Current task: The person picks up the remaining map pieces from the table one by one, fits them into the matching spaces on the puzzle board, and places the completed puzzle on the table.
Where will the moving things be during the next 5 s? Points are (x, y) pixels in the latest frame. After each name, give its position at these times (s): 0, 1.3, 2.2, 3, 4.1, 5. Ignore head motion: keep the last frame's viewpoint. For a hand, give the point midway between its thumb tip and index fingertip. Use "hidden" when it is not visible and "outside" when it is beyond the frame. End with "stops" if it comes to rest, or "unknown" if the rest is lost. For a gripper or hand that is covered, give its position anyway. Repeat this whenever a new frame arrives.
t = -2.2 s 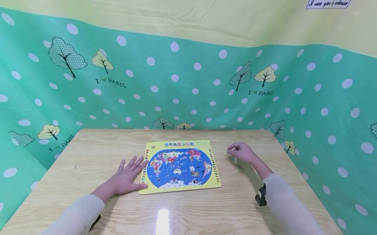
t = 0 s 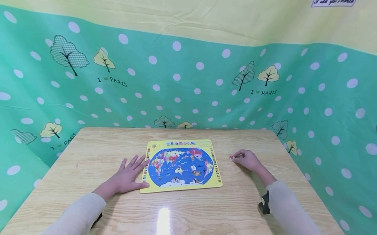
small red map puzzle piece: (232, 157) (224, 153) (208, 154) (192, 153) (172, 159) (161, 165)
right hand: (232, 159) (226, 155) (208, 155) (191, 158) (170, 165) (158, 170)

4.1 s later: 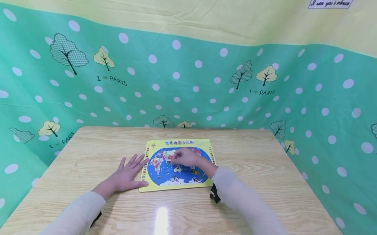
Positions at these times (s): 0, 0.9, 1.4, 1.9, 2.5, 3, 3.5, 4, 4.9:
small red map puzzle piece: (171, 157) (160, 164) (159, 164) (158, 164) (157, 163) (156, 166) (156, 168) (157, 166) (171, 158)
right hand: (169, 163) (157, 168) (157, 168) (156, 167) (155, 167) (154, 168) (154, 170) (154, 168) (170, 158)

